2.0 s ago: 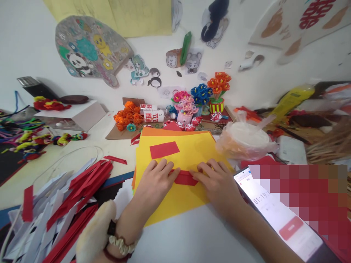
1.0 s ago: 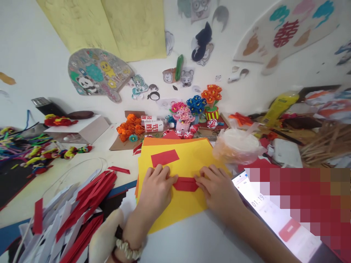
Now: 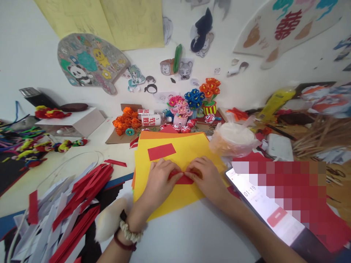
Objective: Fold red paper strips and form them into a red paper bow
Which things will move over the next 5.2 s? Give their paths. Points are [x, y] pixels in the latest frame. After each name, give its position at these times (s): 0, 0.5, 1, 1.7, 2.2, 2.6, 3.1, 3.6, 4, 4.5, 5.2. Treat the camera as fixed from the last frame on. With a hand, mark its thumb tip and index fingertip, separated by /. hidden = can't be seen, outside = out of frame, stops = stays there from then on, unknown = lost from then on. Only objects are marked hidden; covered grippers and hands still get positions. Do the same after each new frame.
folded red paper strip: [184, 178] [185, 180] [183, 180] [183, 176] [181, 162] [187, 170] [185, 170] stops
left hand: [180, 173]/[179, 175] [182, 173]/[183, 176] [180, 172]/[180, 176] [177, 164]/[178, 163] [182, 164]/[177, 171] [183, 166]/[182, 171] [179, 169]/[177, 170] [175, 169]/[174, 169] [175, 169]/[174, 167] [177, 173]/[177, 166] [177, 173]/[176, 168]
right hand: [186, 171]/[188, 175] [187, 172]/[189, 178] [187, 172]/[189, 180] [188, 169]/[188, 172] [185, 168]/[186, 171] [187, 165]/[189, 172] [192, 164]/[194, 170] [192, 168]/[192, 172] [192, 168]/[191, 170] stops

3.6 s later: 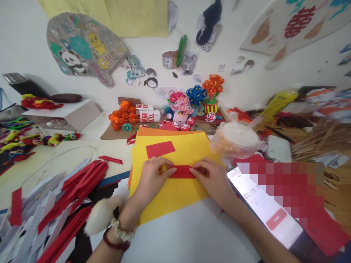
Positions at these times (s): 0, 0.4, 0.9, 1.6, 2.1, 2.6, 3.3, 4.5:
left hand: [174, 169]/[173, 169] [174, 169]/[174, 166] [176, 173]/[176, 165] [176, 172]/[175, 167] [174, 170]/[173, 170] [172, 171]/[175, 171] [176, 171]/[181, 169] [172, 174]/[178, 170]

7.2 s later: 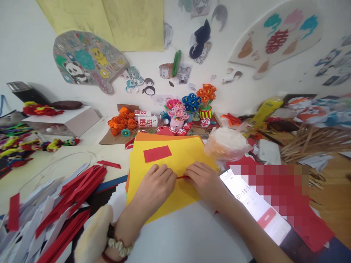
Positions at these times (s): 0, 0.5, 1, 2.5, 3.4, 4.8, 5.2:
folded red paper strip: [180, 177] [182, 181] [181, 178] [93, 170] stops
red paper rectangle: [157, 153] [157, 153] [157, 153] [156, 155] [173, 164] [182, 172] [180, 172]
left hand: [175, 179]/[173, 182] [181, 183]/[179, 187] [177, 178]/[176, 182] [169, 166]/[166, 157] [173, 169]/[173, 171] [176, 175]/[178, 173] [172, 176]/[178, 176]
right hand: [187, 175]/[185, 180] [190, 176]/[186, 187] [191, 174]/[183, 182] [185, 170]/[179, 171] [185, 169]/[181, 160] [189, 167]/[189, 172] [188, 170]/[186, 173]

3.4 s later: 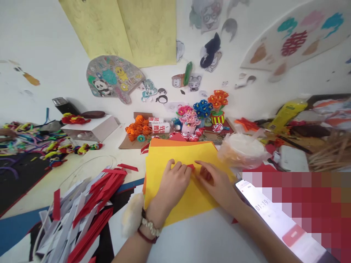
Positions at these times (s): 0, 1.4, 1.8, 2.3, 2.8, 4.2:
red paper rectangle: [186, 168] [195, 176] [194, 177] [194, 178] [191, 173] [193, 173]
left hand: [186, 172]/[186, 175] [190, 179]/[192, 177] [186, 180]/[192, 179] [182, 174]/[188, 177] [184, 176]/[186, 176] [183, 177]/[189, 173]
right hand: [198, 173]/[194, 164] [202, 172]/[202, 176] [201, 174]/[200, 178] [207, 175]/[201, 178] [207, 174]/[204, 179] [200, 169]/[203, 175]

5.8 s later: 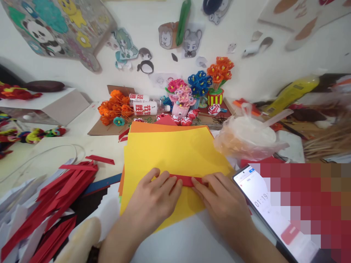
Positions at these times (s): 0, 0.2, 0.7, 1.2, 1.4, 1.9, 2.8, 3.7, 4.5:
left hand: [178, 186]/[180, 184] [177, 186]/[181, 184] [176, 186]/[182, 183] [176, 184]/[181, 188] [175, 185]/[178, 189] [174, 186]/[175, 191] [166, 197]/[177, 184] [165, 196]/[178, 184] [155, 195]/[172, 186]

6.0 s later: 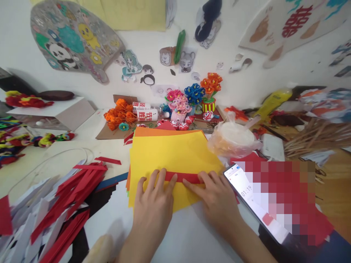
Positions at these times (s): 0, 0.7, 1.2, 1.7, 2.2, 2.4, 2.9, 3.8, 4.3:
red paper rectangle: [182, 178] [180, 179] [181, 183] [180, 180] [182, 182] [182, 191] [181, 197] [174, 197] [175, 198]
left hand: [166, 190]/[175, 178] [165, 190]/[175, 179] [168, 187]/[173, 188] [168, 189]/[176, 184] [180, 194]/[181, 179] [184, 201]/[184, 184] [177, 191]/[179, 180] [166, 179]/[167, 181] [170, 183]/[176, 178]
right hand: [207, 192]/[185, 182] [206, 191]/[193, 190] [208, 190]/[199, 193] [206, 186]/[197, 182] [180, 184]/[183, 195] [180, 187]/[184, 193] [183, 194]/[181, 197] [181, 190]/[178, 177] [182, 188]/[178, 175]

